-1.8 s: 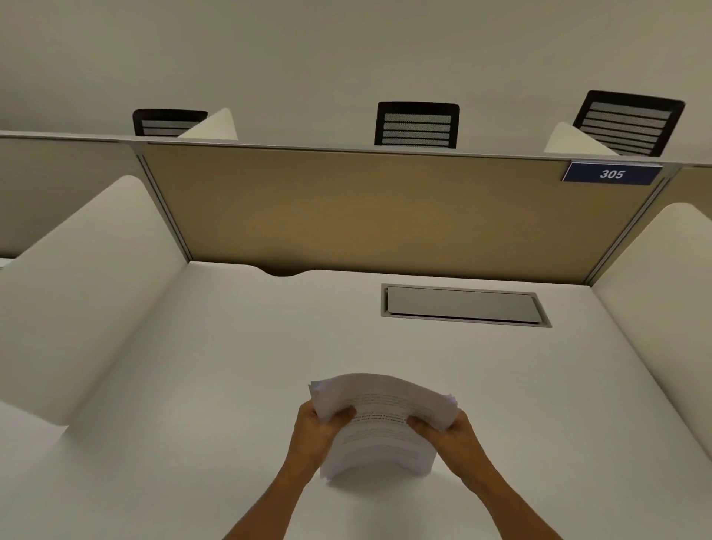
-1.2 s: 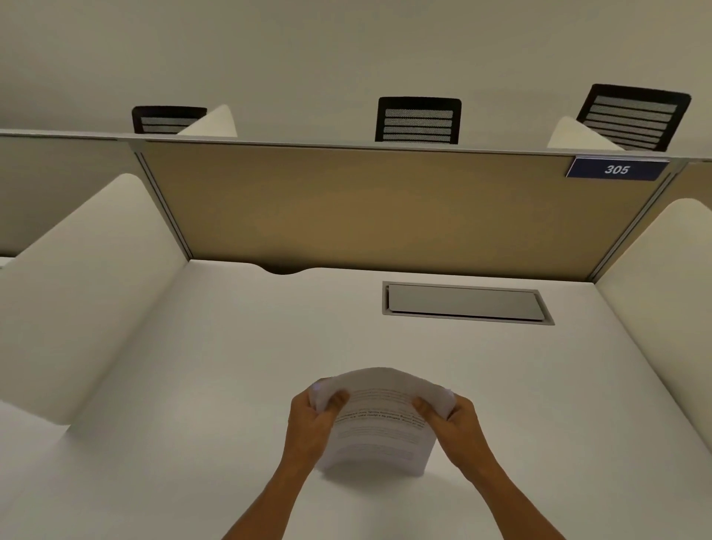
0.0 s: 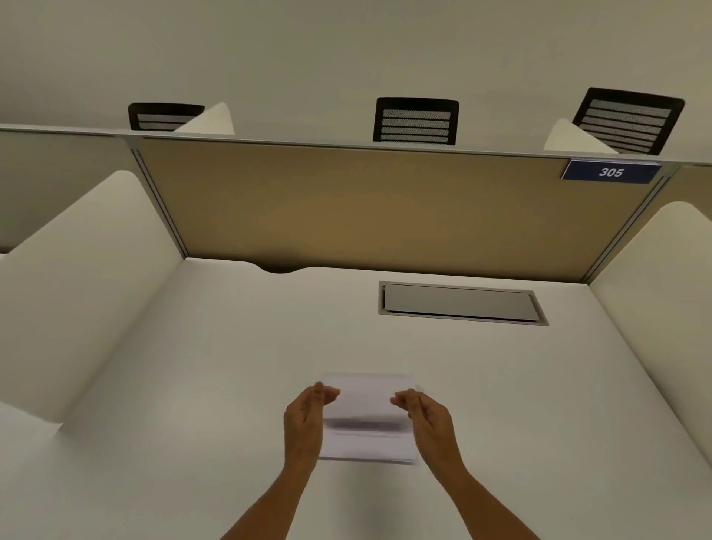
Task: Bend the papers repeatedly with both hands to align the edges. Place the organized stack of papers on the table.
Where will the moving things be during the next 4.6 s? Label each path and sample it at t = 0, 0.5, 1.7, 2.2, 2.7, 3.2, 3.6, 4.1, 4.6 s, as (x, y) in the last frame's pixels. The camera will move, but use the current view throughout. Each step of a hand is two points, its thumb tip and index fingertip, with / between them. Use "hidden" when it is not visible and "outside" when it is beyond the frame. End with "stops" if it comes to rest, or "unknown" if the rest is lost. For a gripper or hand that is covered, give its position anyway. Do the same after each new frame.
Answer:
stack of printed white papers: (369, 419) (368, 381) (368, 395) (359, 410) (356, 410) (367, 402) (368, 405) (381, 405) (379, 397)
left hand: (319, 385)/(339, 394) (312, 399)/(313, 400) (347, 384)/(324, 388) (337, 398)/(326, 386) (345, 377)/(348, 373) (355, 383)/(302, 344) (333, 376)/(330, 366) (356, 390)/(353, 371) (328, 355)/(338, 369)
right hand: (408, 395)/(392, 399) (413, 402)/(418, 397) (399, 417)/(411, 392) (391, 432)/(423, 398) (352, 398)/(357, 361) (400, 393)/(399, 409) (405, 409)/(398, 407) (411, 402)/(403, 389) (408, 396)/(404, 381)

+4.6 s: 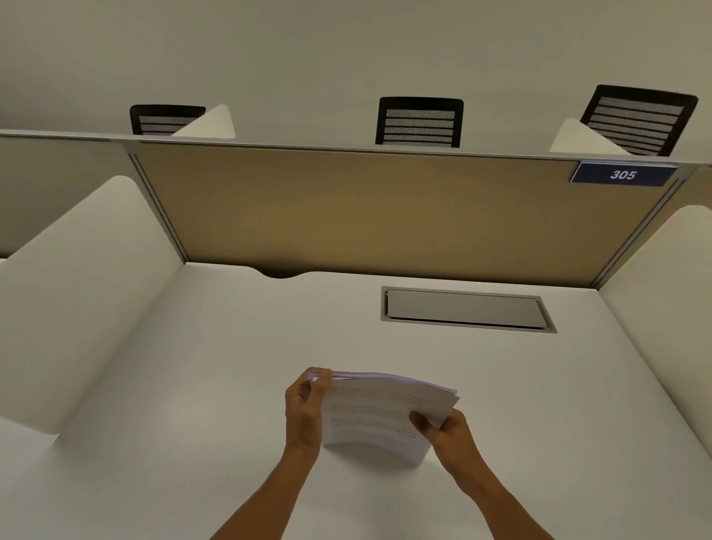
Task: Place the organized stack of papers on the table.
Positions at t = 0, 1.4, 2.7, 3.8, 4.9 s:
stack of printed white papers: (379, 415) (379, 416) (377, 422) (383, 414) (367, 471)
left hand: (326, 372)/(337, 386) (329, 362)/(332, 378) (320, 370)/(340, 382) (333, 411)/(346, 401) (316, 476)/(314, 461)
right hand: (410, 414)/(406, 398) (427, 373)/(427, 404) (425, 371)/(424, 401) (425, 418)/(414, 403) (417, 476)/(419, 460)

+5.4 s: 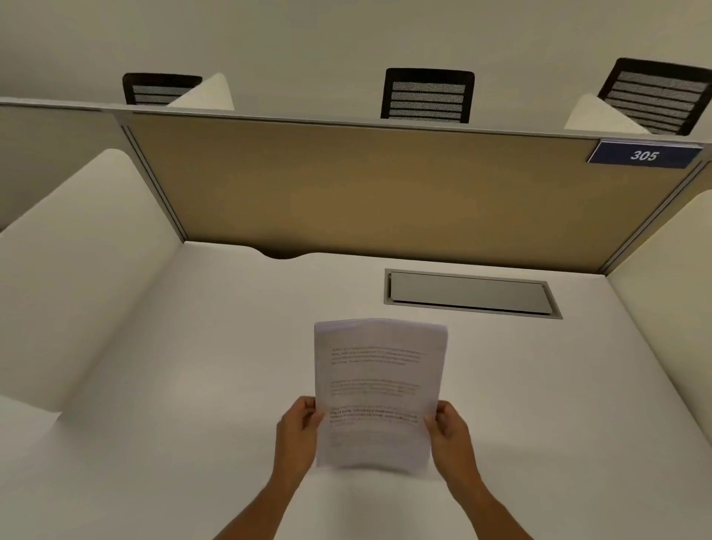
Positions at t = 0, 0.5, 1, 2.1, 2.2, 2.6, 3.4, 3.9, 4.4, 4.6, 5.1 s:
stack of printed white papers: (377, 399) (383, 408) (379, 408) (352, 433) (347, 439) (306, 456) (214, 332) (203, 307) (200, 303) stops
left hand: (319, 415)/(327, 411) (320, 423)/(329, 422) (319, 424)/(327, 421) (306, 436)/(312, 423) (302, 439)/(308, 426) (263, 465)/(264, 476) (177, 318)/(171, 315) (171, 297)/(176, 290) (168, 293)/(164, 286) (171, 289)/(164, 286) (173, 291)/(168, 292)
right hand: (427, 416)/(419, 414) (437, 430)/(426, 423) (432, 426)/(418, 419) (403, 432)/(399, 436) (399, 436)/(395, 440) (352, 460)/(351, 464) (244, 334)/(241, 337) (235, 308)/(247, 296) (226, 300)/(233, 296) (218, 306)/(230, 301) (221, 300)/(229, 300)

